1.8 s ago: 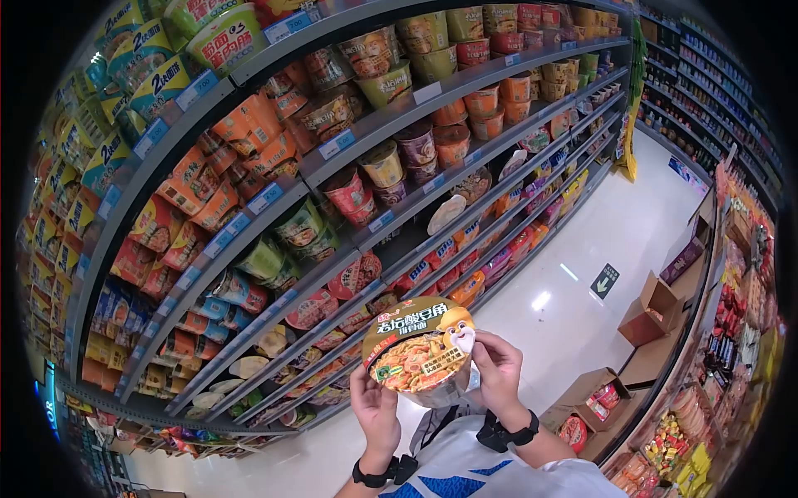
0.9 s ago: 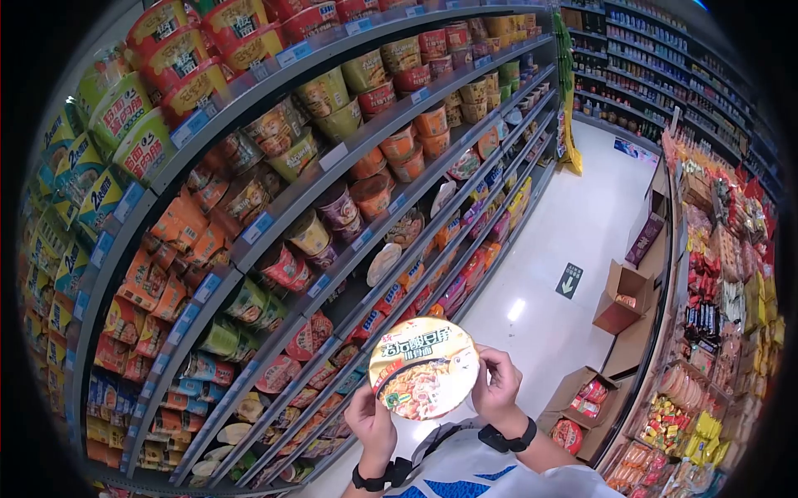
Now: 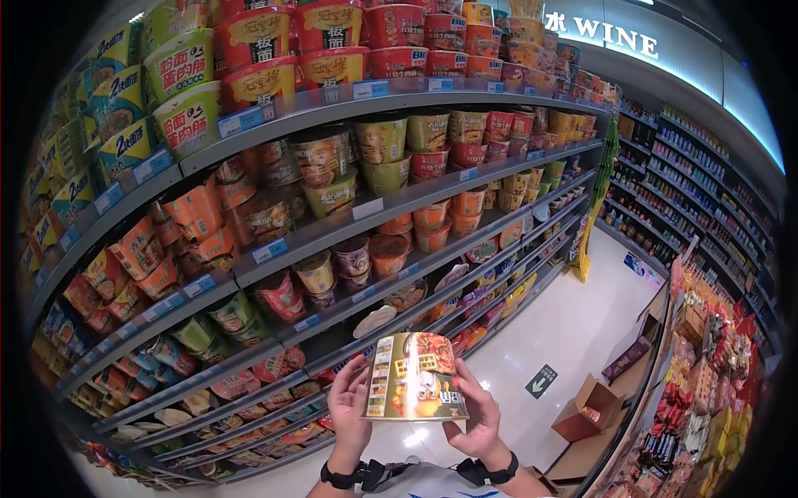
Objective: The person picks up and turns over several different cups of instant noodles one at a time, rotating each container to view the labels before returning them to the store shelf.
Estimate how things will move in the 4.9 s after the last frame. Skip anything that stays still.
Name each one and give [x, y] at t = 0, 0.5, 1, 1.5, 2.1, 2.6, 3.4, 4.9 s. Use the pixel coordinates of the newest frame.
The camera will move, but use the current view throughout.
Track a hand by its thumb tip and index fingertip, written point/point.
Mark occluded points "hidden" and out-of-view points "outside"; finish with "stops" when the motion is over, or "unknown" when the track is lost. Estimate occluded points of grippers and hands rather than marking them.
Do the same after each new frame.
olive-brown noodle cup with gold lid: [413, 377] [422, 372] [388, 345] [372, 328] [375, 341] [391, 393] [352, 466] [246, 200]
left hand: [365, 385]/[355, 356] [421, 420]/[375, 350] [370, 366]/[363, 344] [336, 349]/[359, 354] [357, 387]/[359, 370] [375, 436]/[365, 412] [319, 448]/[339, 436] [262, 264]/[246, 238]
right hand: [439, 421]/[456, 380] [436, 378]/[456, 344] [421, 388]/[428, 341] [417, 346]/[416, 312] [424, 344]/[410, 323] [436, 389]/[424, 357] outside/[429, 439] [264, 251]/[284, 220]

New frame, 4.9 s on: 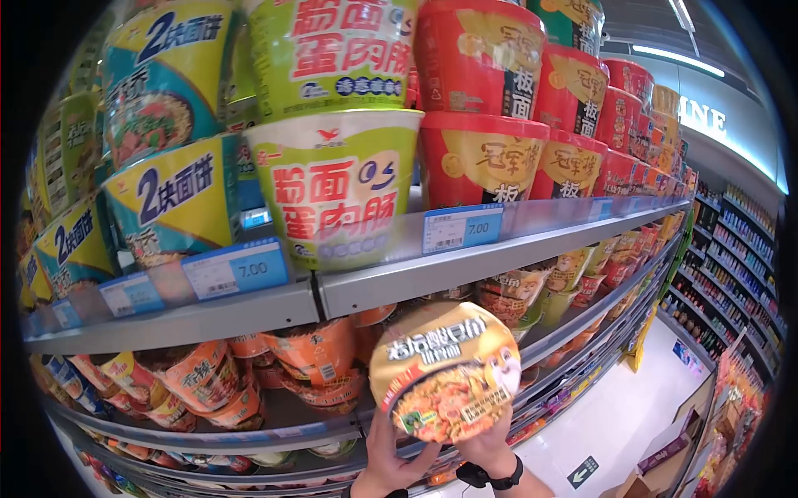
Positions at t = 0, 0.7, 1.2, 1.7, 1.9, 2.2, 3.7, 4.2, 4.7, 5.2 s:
olive-brown noodle cup with gold lid: [445, 371] [441, 320] [438, 310] stops
olive-brown noodle cup with gold lid: [514, 291] [514, 291] [522, 290] [544, 297] [550, 315] [505, 384] outside outside outside [526, 479]
left hand: [437, 443]/[403, 395] [452, 394]/[435, 370] [452, 387]/[438, 363] [462, 391]/[445, 364] [486, 400]/[463, 380] [541, 414]/[507, 391] outside outside outside outside/[476, 491]
right hand: [437, 421]/[467, 378] [514, 321]/[558, 294] [510, 304]/[559, 255] [532, 338]/[592, 282] [536, 364]/[596, 306] [505, 411]/[528, 382] outside outside outside/[584, 484] [579, 475]/[543, 437]

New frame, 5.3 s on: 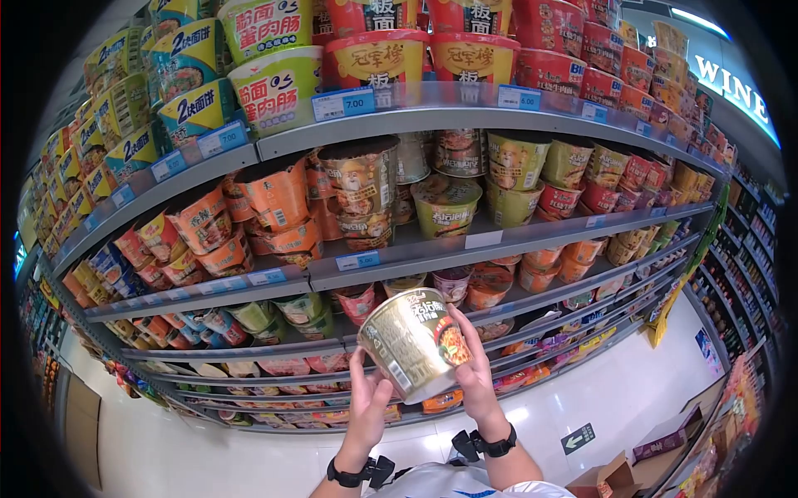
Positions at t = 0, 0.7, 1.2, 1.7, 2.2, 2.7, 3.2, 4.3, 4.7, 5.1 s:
olive-brown noodle cup with gold lid: [415, 345] [402, 359] [457, 317] [479, 278] [467, 221] [455, 180] [448, 173] stops
lime-green noodle cup: [516, 161] [516, 161] [516, 161] [516, 161] [516, 161] [516, 161] [516, 161] [516, 161] [521, 163] [544, 188]
left hand: [390, 381]/[366, 344] [389, 367]/[426, 354] [477, 398]/[456, 340] [488, 344]/[447, 311] [477, 274]/[416, 234] [452, 199]/[418, 177] [454, 207]/[422, 182] [473, 207]/[468, 204] [535, 178]/[502, 153] [564, 221]/[526, 187]
right hand: [458, 364]/[454, 309] [416, 433]/[416, 401] [499, 318]/[445, 313] [472, 325]/[520, 273] [478, 268]/[521, 209] [466, 213]/[493, 173] [468, 206]/[484, 177] [520, 213]/[526, 190] [525, 189]/[540, 167] [545, 228]/[570, 182]

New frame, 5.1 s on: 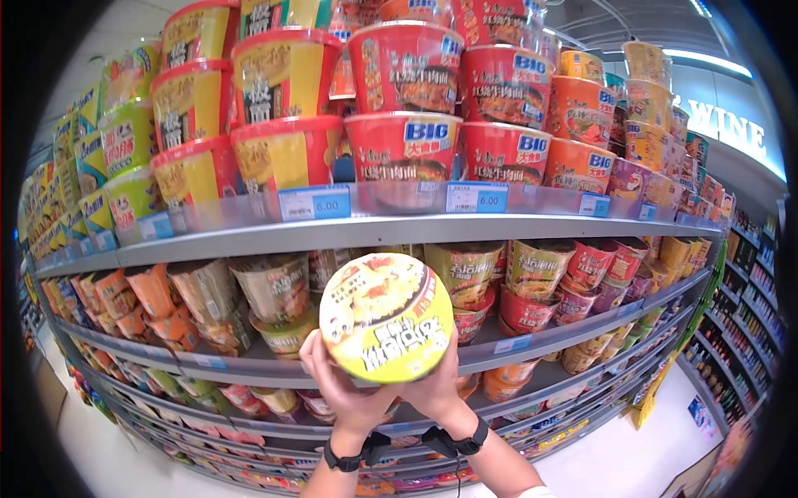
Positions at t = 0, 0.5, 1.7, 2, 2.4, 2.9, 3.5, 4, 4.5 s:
lime-green noodle cup: [387, 319] [437, 348] [391, 348] [400, 352] [411, 361] [424, 343] [436, 351] [408, 388] [433, 350]
left hand: [404, 369]/[320, 328] [405, 409]/[366, 345] [400, 396]/[343, 373] [401, 397]/[346, 376] [408, 398]/[354, 378] [431, 405]/[382, 369] [421, 405]/[381, 380] [426, 437]/[407, 399] [403, 421]/[390, 379]
right hand: [376, 373]/[435, 308] [441, 399]/[489, 323] [426, 365]/[426, 333] [438, 358]/[435, 332] [444, 356]/[438, 335] [413, 399]/[431, 351] [495, 346]/[455, 318] [454, 433]/[453, 393] [475, 383]/[474, 311]

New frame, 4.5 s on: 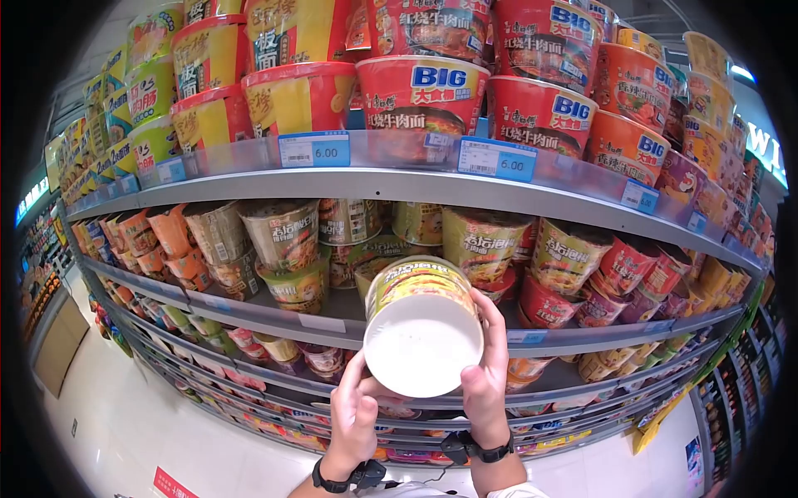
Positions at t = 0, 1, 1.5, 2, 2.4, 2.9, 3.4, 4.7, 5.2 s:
lime-green noodle cup: [421, 326] [358, 366] [395, 304] [380, 253] [388, 250] [392, 243] [389, 243] stops
lime-green noodle cup: [484, 244] [484, 244] [484, 244] [484, 244] [484, 244] [484, 244] [484, 248] [479, 351] [508, 366]
left hand: [362, 398]/[374, 348] [303, 407]/[350, 363] [395, 359]/[322, 299] [379, 319]/[325, 274] [393, 321]/[384, 296] [390, 315]/[391, 287] [391, 308]/[393, 284] [441, 400]/[409, 336] [448, 403]/[439, 337]
right hand: [453, 376]/[478, 291] [383, 447]/[416, 365] [394, 351]/[428, 300] [409, 304]/[428, 290] [404, 301]/[424, 266] [406, 300]/[418, 268] [464, 264]/[529, 234] [442, 374]/[509, 387] [462, 416]/[558, 373]

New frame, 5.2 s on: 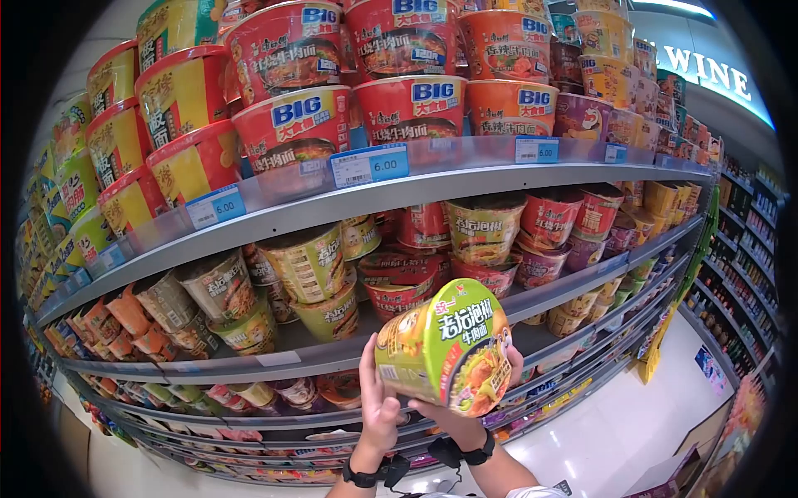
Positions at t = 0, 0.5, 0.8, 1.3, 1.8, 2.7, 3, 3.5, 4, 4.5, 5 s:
lime-green noodle cup: [445, 350] [430, 341] [435, 347] [425, 355] [408, 356] [393, 381] [358, 398] [414, 407] [395, 421] [396, 393] [465, 320]
left hand: [397, 399]/[378, 341] [434, 403]/[358, 329] [437, 412]/[379, 341] [431, 415]/[381, 344] [394, 399]/[362, 322] [382, 420]/[380, 424] [362, 462]/[297, 378] [362, 432]/[369, 400] [400, 469]/[349, 412] [381, 443]/[345, 360] [391, 351]/[375, 331]
right hand: [413, 408]/[497, 343] [518, 379]/[466, 317] [490, 367]/[469, 312] [497, 376]/[457, 299] [443, 433]/[445, 339] [438, 385]/[427, 346] [445, 445]/[432, 373] [389, 471]/[484, 388] [389, 448]/[450, 405] [411, 438]/[458, 410] [424, 378]/[496, 325]

